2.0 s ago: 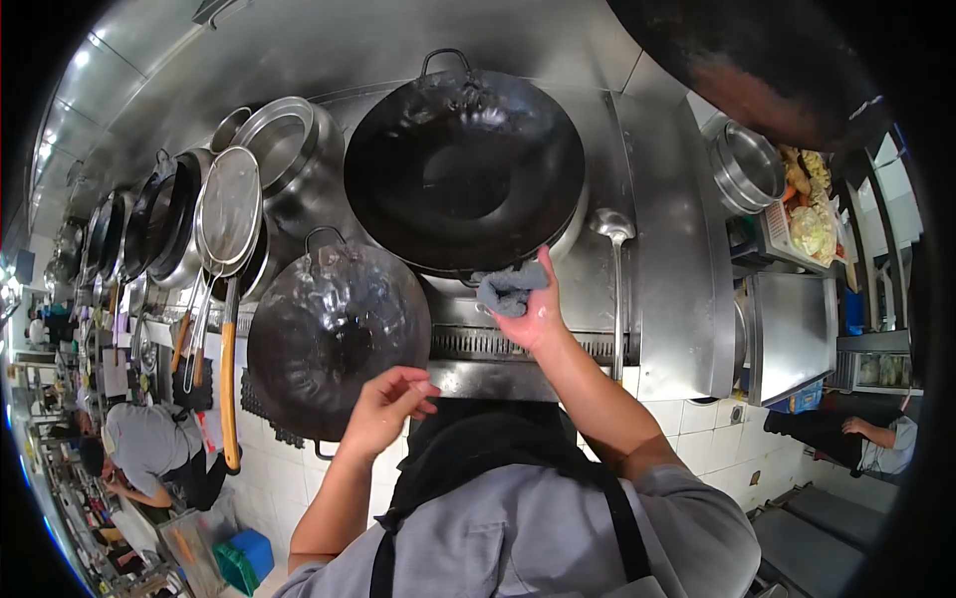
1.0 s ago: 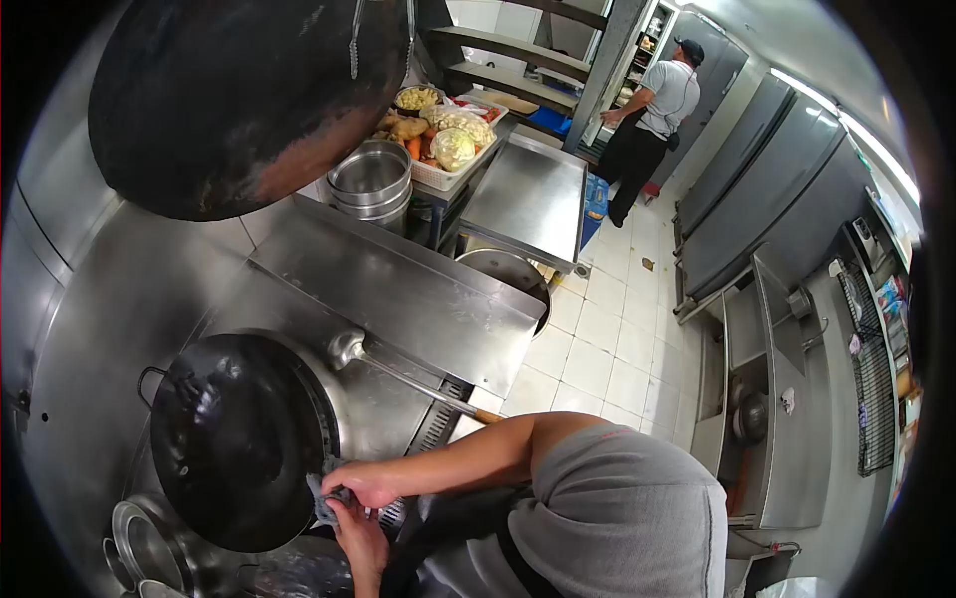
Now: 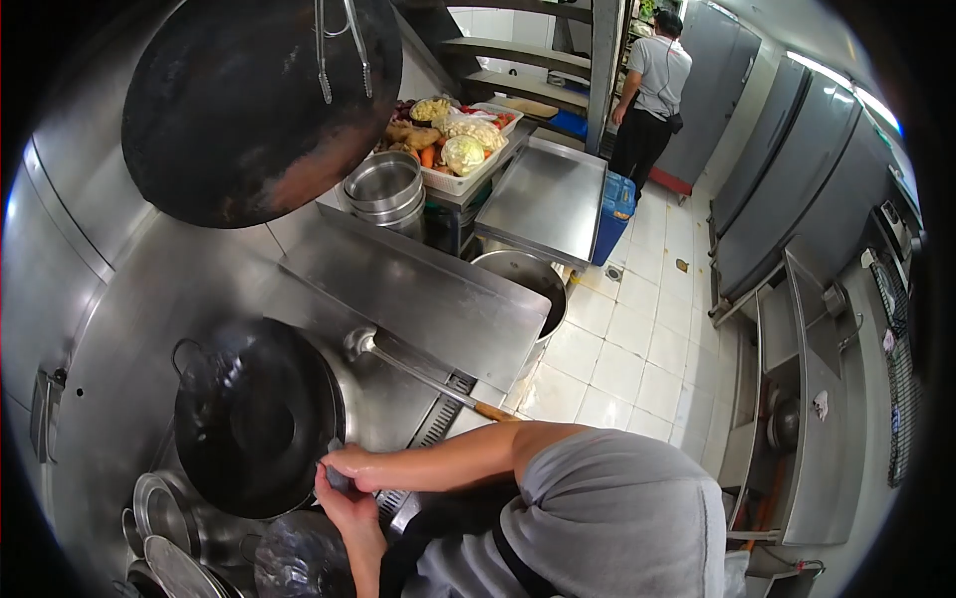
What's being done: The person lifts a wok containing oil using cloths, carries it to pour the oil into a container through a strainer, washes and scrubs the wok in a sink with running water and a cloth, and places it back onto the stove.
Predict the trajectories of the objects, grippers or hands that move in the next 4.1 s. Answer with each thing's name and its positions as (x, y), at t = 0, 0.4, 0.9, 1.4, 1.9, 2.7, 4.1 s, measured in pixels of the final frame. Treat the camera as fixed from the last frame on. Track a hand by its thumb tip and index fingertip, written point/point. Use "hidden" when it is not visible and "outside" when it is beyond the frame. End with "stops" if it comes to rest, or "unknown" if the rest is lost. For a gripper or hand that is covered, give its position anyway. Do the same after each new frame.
large black wok: (257, 419) (283, 366) (369, 309) (374, 289) (348, 287) (315, 274) (316, 355)
gray cloth: (338, 469) (379, 432) (450, 349) (439, 333) (415, 315) (380, 288) outside
left hand: (317, 464)/(330, 449) (358, 419)/(365, 412) (432, 336)/(439, 338) (438, 337)/(448, 347) (452, 498)/(451, 492) outside outside
right hand: (317, 453)/(319, 454) (361, 413)/(358, 415) (431, 332)/(430, 337) (432, 313)/(428, 315) (406, 298)/(402, 301) (374, 276)/(365, 280) outside

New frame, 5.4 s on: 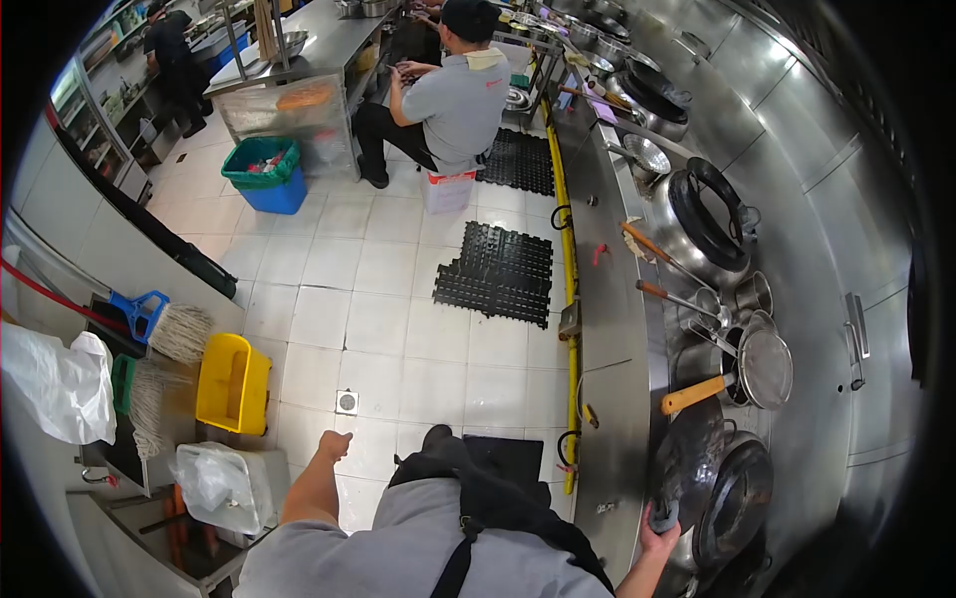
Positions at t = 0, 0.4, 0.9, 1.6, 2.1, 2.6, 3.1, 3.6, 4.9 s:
shiny dark gray wok: (689, 460) (677, 483) (658, 537) (735, 517) (739, 506) (743, 507) (742, 507) (737, 513) (737, 513)
gray cloth: (663, 517) (651, 549) outside (706, 586) (722, 567) (733, 562) (732, 560) (624, 518) hidden
left hand: (351, 430)/(347, 445) (373, 411)/(367, 427) (403, 402)/(393, 410) (393, 412)/(381, 422) (430, 449)/(419, 459) (534, 471)/(520, 464) (467, 483)/(446, 488) (625, 504)/(620, 503) (406, 386)/(413, 379)
right hand: (672, 507)/(672, 495) (664, 537)/(663, 526) (612, 597)/(626, 591) (721, 583)/(718, 570) (730, 561)/(732, 551) (742, 558)/(742, 547) (738, 560)/(736, 549) (633, 536)/(635, 519) (587, 577)/(590, 561)

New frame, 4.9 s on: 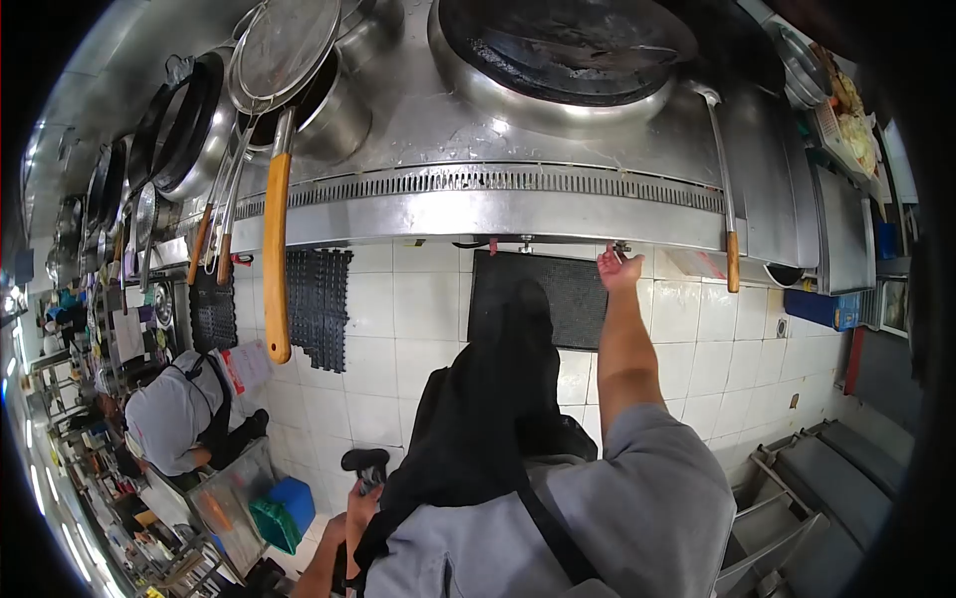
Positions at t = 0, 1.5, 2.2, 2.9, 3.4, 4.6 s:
gray cloth: hidden (410, 433) (445, 459) (503, 473) (512, 503) (396, 513)
left hand: (372, 493)/(368, 481) (412, 423)/(410, 419) (453, 459)/(443, 458) (513, 476)/(497, 473) (510, 507)/(511, 489) (380, 531)/(379, 523)
right hand: (642, 253)/(620, 243) (618, 323)/(621, 324) (531, 353)/(531, 348) (655, 380)/(657, 375) (535, 476)/(525, 450) (396, 489)/(395, 484)

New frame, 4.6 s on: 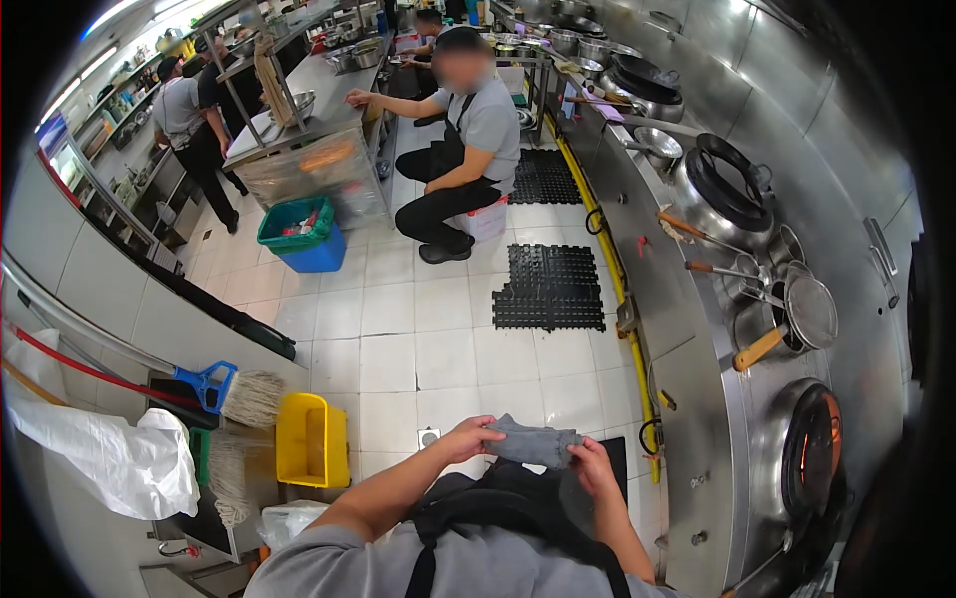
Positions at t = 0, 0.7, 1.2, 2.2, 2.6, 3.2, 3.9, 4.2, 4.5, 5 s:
gray cloth: (532, 444) (497, 354) (464, 337) (402, 309) (412, 304) (428, 300) (426, 298) (421, 301) (414, 303) (422, 302)
left hand: (503, 429)/(504, 424) (488, 365)/(484, 359) (455, 322)/(472, 313) (410, 265)/(423, 293) (403, 278)/(415, 287) (413, 287)/(423, 286) (406, 283)/(413, 272) (402, 282)/(407, 274) (404, 276)/(408, 274) (404, 280)/(417, 274)
right hand: (570, 443)/(569, 440) (490, 360)/(493, 364) (466, 353)/(481, 342) (433, 321)/(438, 317) (435, 324)/(450, 314) (436, 331)/(452, 323) (442, 323)/(451, 318) (445, 325)/(452, 321) (452, 320)/(457, 317) (449, 326)/(462, 319)

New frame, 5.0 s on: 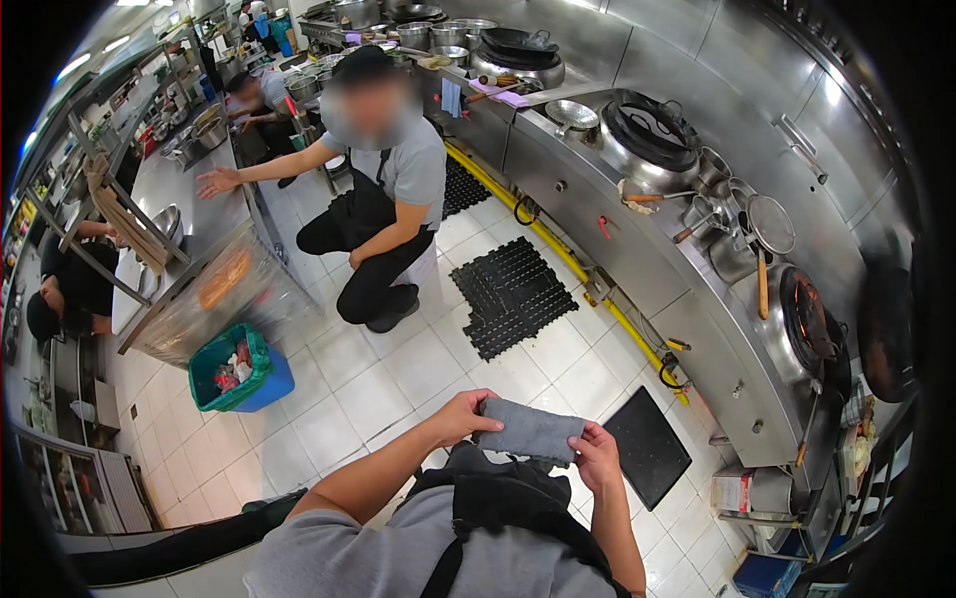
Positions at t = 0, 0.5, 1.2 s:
left hand: (502, 423)/(505, 406) (515, 422)/(517, 413) (531, 411)/(532, 405)
right hand: (573, 435)/(575, 420) (551, 432)/(560, 419) (560, 430)/(570, 410)

